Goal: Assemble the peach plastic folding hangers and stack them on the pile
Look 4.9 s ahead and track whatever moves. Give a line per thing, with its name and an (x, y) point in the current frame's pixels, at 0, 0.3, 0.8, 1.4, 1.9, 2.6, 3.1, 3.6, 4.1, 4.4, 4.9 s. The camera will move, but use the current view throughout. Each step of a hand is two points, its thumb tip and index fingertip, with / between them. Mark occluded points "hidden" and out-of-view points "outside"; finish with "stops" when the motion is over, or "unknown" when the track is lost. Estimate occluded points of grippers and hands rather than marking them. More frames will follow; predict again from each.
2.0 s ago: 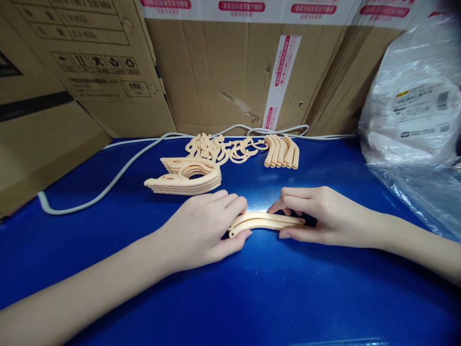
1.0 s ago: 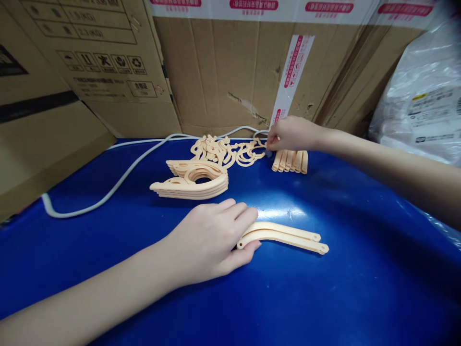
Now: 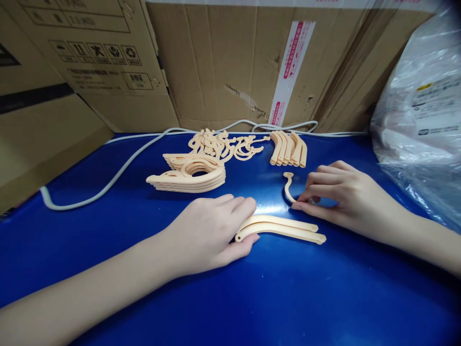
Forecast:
small peach hanger clip: hidden hidden hidden hidden (211, 133) (226, 104) (264, 198) (259, 182) (260, 178) (273, 175) (279, 179)
small peach hanger clip: hidden hidden hidden hidden hidden (233, 111) (261, 205) (261, 189) stops
left hand: (253, 231)/(244, 226) (263, 240)/(249, 224) (213, 117)/(203, 124) (220, 137)/(216, 133) (221, 135)/(212, 129) (231, 83)/(226, 88) (288, 184)/(277, 184) (284, 182)/(282, 178) (287, 178)/(282, 174) (277, 192)/(268, 171) (281, 184)/(273, 174)
right hand: (296, 204)/(302, 208) (294, 204)/(300, 206) (303, 201)/(311, 203) (302, 203)/(311, 204) (301, 203)/(312, 205) (304, 205)/(313, 206) (306, 209)/(314, 209) stops

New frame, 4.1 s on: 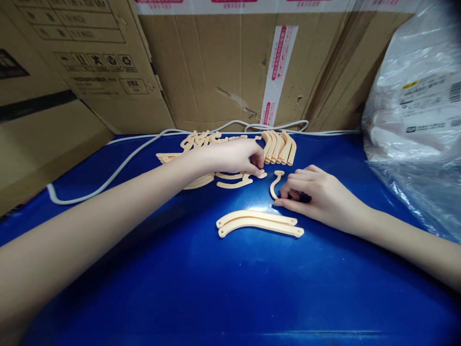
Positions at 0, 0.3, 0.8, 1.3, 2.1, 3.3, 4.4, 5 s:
peach curved hanger arm: (261, 224) (261, 224) (261, 224) (261, 224) (261, 224) (270, 226) (286, 210) (210, 193)
peach hanger hook: (272, 190) (272, 190) (272, 190) (272, 190) (272, 190) (288, 184) (293, 161) (291, 160)
small peach hanger clip: (239, 175) (250, 172) (253, 175) (242, 183) stops
left hand: (262, 174)/(260, 171) (251, 187)/(247, 168) (256, 180)/(252, 170) (262, 169)/(250, 161) (248, 239)/(249, 215) (242, 225)/(237, 226) (239, 195)/(236, 193) (218, 162)/(229, 190)
right hand: (274, 203)/(285, 204) (275, 202)/(286, 204) (275, 203)/(286, 204) (276, 204)/(286, 205) (282, 184)/(273, 182) (283, 181)/(284, 179) (274, 181)/(278, 188) (281, 177)/(277, 188)

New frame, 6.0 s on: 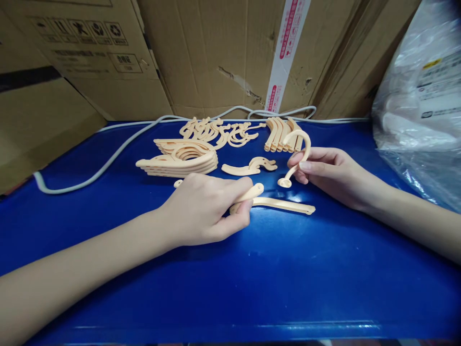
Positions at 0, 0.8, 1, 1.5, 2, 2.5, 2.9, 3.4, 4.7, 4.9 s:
peach curved hanger arm: (243, 196) (245, 200) (257, 199) (261, 192) (264, 191) (269, 191) (269, 191) (264, 187) (262, 194) (264, 194)
peach hanger hook: (305, 150) (297, 155) (298, 155) (298, 156) (300, 154) (303, 155) (299, 153) (299, 153) (311, 157) (314, 157)
left hand: (245, 203)/(236, 209) (248, 202)/(258, 198) (256, 204)/(265, 194) (262, 202)/(259, 191) (264, 198)/(260, 188) (270, 200)/(265, 189) (271, 201)/(267, 192) (265, 195)/(257, 189) (266, 202)/(255, 189) (266, 202)/(268, 180)
right hand: (297, 167)/(290, 165) (292, 169)/(289, 149) (294, 168)/(290, 150) (292, 169)/(289, 152) (296, 168)/(292, 149) (299, 169)/(287, 147) (300, 171)/(287, 141) (294, 171)/(283, 143) (302, 171)/(289, 136) (304, 174)/(288, 139)

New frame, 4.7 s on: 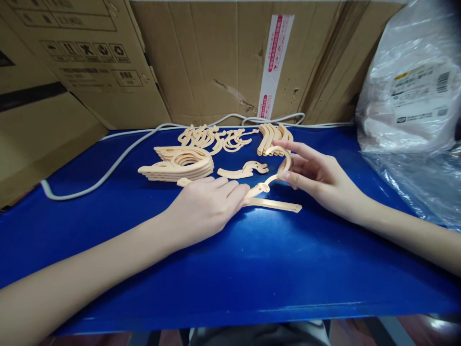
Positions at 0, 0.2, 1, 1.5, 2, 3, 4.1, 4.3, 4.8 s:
peach curved hanger arm: (249, 194) (250, 195) (244, 194) (214, 205) (212, 204) (210, 212) (210, 215) (209, 216) (206, 216)
peach curved hanger arm: (264, 203) (264, 203) (264, 203) (261, 203) (270, 193) (270, 196) (269, 196) (268, 198) (266, 200)
peach hanger hook: (286, 163) (288, 163) (285, 164) (269, 167) (242, 154) (244, 163) (247, 172) (247, 171) (245, 166)
left hand: (251, 201)/(244, 191) (251, 201)/(254, 182) (243, 198)/(250, 186) (247, 197)/(242, 204) (239, 184)/(235, 186) (242, 183)/(243, 193) (245, 189)/(245, 195) (245, 192)/(247, 193) (242, 191)/(246, 191)
right hand: (280, 175)/(270, 146) (281, 177)/(270, 148) (275, 180)/(268, 147) (263, 207)/(253, 183) (269, 193)/(266, 195) (271, 200)/(269, 196) (269, 199)/(268, 192) (268, 201)/(267, 194) (265, 203)/(265, 196)

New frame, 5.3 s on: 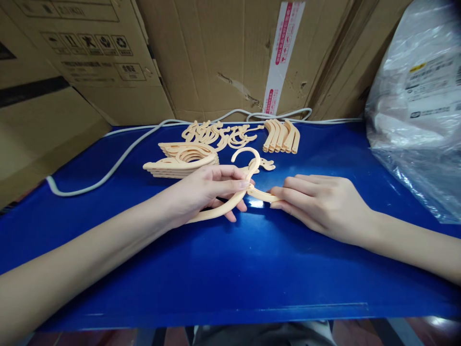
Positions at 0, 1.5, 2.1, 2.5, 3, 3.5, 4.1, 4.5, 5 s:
peach curved hanger arm: (215, 212) (220, 211) (242, 205) (216, 205) (217, 208) (217, 209) (223, 210) (276, 234) (270, 209)
peach curved hanger arm: (274, 199) (279, 202) (291, 191) (291, 186) (292, 185) (281, 186) (274, 177) (277, 177) (279, 172)
peach hanger hook: (255, 161) (262, 163) (276, 178) (282, 187) (285, 189) (273, 182) (260, 177) (268, 189) (277, 185)
left hand: (252, 187)/(254, 189) (258, 190)/(256, 194) (261, 209)/(256, 205) (259, 217)/(252, 209) (258, 220)/(255, 211) (263, 223)/(253, 214) (274, 233)/(253, 220) (272, 238)/(279, 223) (262, 216)/(259, 208)
right hand: (276, 204)/(274, 197) (281, 208)/(282, 209) (283, 206)/(289, 190) (280, 213)/(281, 175) (280, 215)/(279, 173) (284, 205)/(282, 189) (291, 213)/(268, 197) (288, 205)/(290, 202) (296, 181)/(289, 185)

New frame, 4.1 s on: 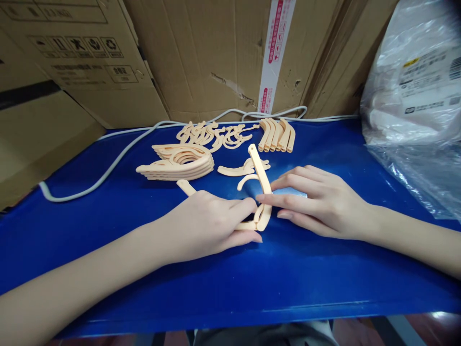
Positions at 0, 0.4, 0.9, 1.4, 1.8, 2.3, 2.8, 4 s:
peach curved hanger arm: (212, 213) (266, 236) (261, 211) (266, 206) (276, 209) (276, 217) (281, 222) (276, 206)
peach curved hanger arm: (263, 179) (266, 178) (270, 173) (267, 176) (269, 176) (275, 179) (291, 173) (291, 161)
peach hanger hook: (249, 179) (258, 191) (267, 186) (269, 186) (269, 183) (271, 190) (280, 188) (284, 177)
small peach hanger clip: (244, 169) (244, 169) (244, 169) (244, 169) (244, 169) (260, 167) (258, 164) (246, 197)
left hand: (263, 236)/(243, 222) (262, 240)/(269, 225) (252, 218)/(250, 210) (249, 214)/(253, 206) (251, 207)/(259, 191) (265, 163)/(253, 165) (248, 160)/(253, 163) (252, 193)/(250, 202)
right hand: (280, 215)/(258, 199) (277, 207)/(280, 204) (287, 181)/(280, 186) (283, 177)/(280, 181) (275, 217)/(272, 201) (278, 227)/(277, 219) (281, 230)/(279, 219) (280, 211)/(264, 199)

